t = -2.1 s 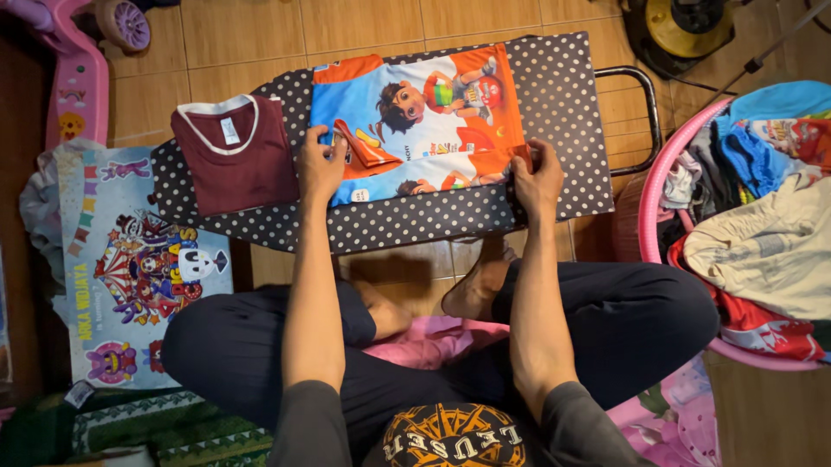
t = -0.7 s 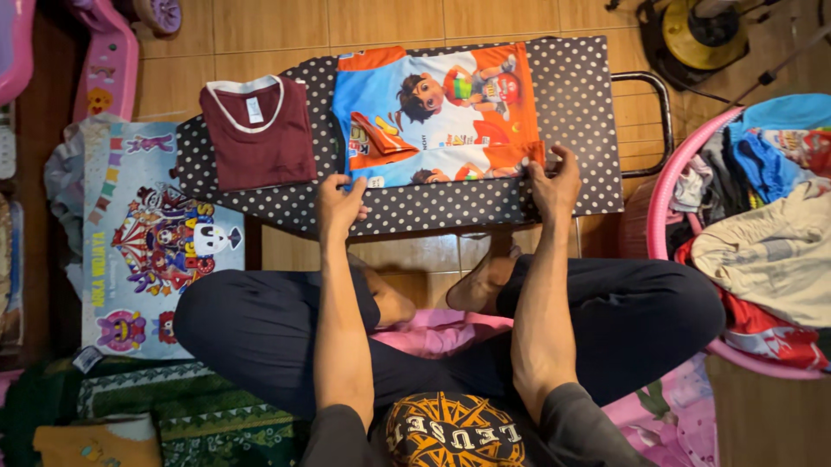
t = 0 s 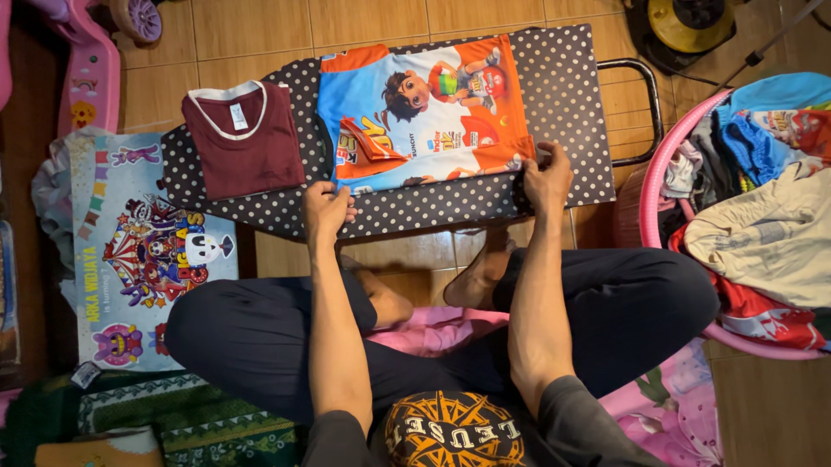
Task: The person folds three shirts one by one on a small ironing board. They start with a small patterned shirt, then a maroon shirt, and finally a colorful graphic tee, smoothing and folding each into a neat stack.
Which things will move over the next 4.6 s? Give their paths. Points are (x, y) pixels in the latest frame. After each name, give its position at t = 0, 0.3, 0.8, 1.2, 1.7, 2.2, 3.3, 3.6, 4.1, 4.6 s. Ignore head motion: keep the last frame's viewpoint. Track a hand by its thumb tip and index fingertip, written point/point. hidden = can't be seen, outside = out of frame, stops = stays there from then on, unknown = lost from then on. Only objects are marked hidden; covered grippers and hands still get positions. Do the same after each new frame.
left hand: (347, 188)/(342, 189) (346, 187)/(336, 188) (398, 174)/(382, 153) (400, 173)/(381, 143) (367, 173)/(346, 148) (352, 180)/(342, 170) (346, 171)/(341, 174) (345, 170)/(332, 163) (386, 170)/(367, 140) (363, 162)/(336, 142)
right hand: (529, 160)/(542, 147) (533, 164)/(543, 149) (455, 164)/(470, 137) (456, 162)/(480, 135) (409, 165)/(417, 142) (393, 146)/(396, 114) (408, 175)/(399, 170) (412, 167)/(405, 163) (427, 162)/(436, 132) (533, 144)/(552, 131)

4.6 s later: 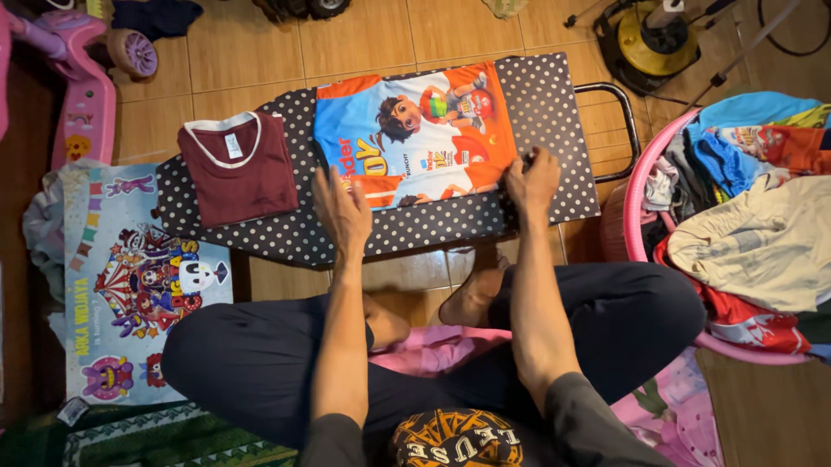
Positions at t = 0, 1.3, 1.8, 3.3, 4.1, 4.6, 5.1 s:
orange and blue graphic tee: (415, 137) (430, 163) (430, 164) (432, 169) (429, 168) (421, 164) (419, 161)
left hand: (357, 182)/(331, 164) (390, 145)/(373, 114) (350, 80)/(330, 76) (354, 156)/(362, 153) (364, 171)/(368, 166) (369, 171)/(369, 168) (374, 174)/(373, 171)
right hand: (517, 160)/(534, 147) (436, 132)/(443, 102) (500, 90)/(497, 77) (506, 128)/(509, 121) (509, 134)/(510, 127) (510, 131)/(513, 117) (511, 127)/(506, 120)

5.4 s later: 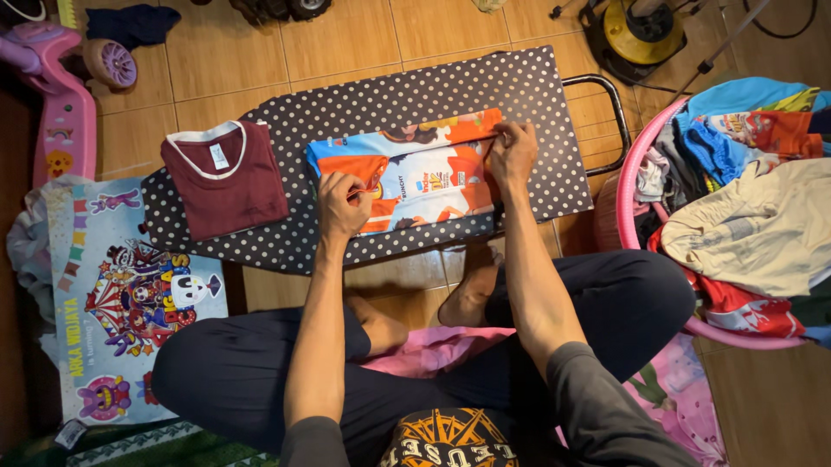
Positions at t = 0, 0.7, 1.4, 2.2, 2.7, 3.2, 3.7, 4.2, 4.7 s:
left hand: (362, 190)/(359, 189) (349, 169)/(344, 169) (357, 170)/(338, 141) (339, 181)/(328, 169) (342, 185)/(334, 173) (347, 184)/(341, 172) (342, 180)/(338, 172) (362, 180)/(343, 155) (313, 172)/(307, 156)
right hand: (502, 135)/(496, 128) (496, 138)/(495, 125) (464, 136)/(482, 108) (499, 142)/(499, 131) (496, 144)/(499, 128) (505, 135)/(499, 128) (475, 143)/(472, 121) (459, 140)/(473, 110) (437, 153)/(444, 119)

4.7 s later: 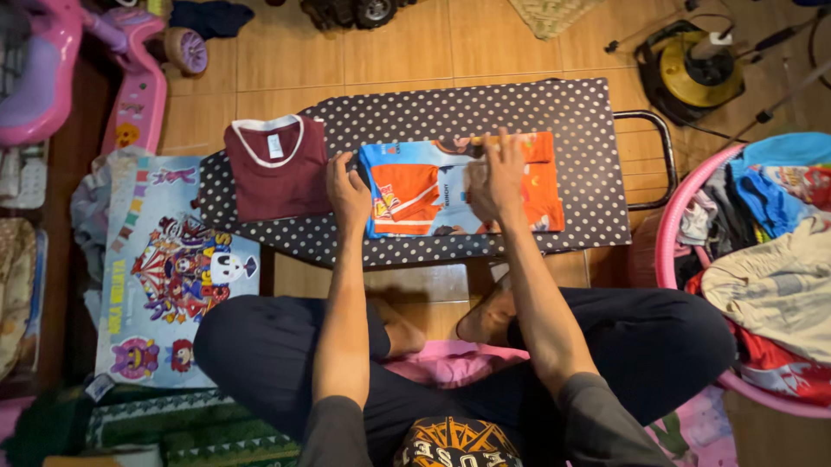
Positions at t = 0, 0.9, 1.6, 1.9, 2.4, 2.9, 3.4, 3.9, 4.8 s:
orange and blue graphic tee: (461, 184) (456, 185) (459, 200) (457, 200) (455, 196) (460, 190) (456, 185) (454, 185) (460, 193)
left hand: (353, 170)/(349, 155) (367, 179)/(380, 171) (384, 176)/(367, 156) (370, 172)/(361, 164) (385, 177)/(370, 166) (387, 175)/(379, 157) (416, 178)/(400, 148) (424, 169)/(407, 146) (546, 152)/(554, 134)
right hand: (475, 165)/(486, 133) (429, 198)/(421, 192) (411, 166)/(418, 160) (411, 165)/(419, 157) (423, 156)/(424, 146) (418, 168)/(418, 156) (484, 152)/(499, 124) (568, 181)/(589, 175) (550, 220)/(562, 220)

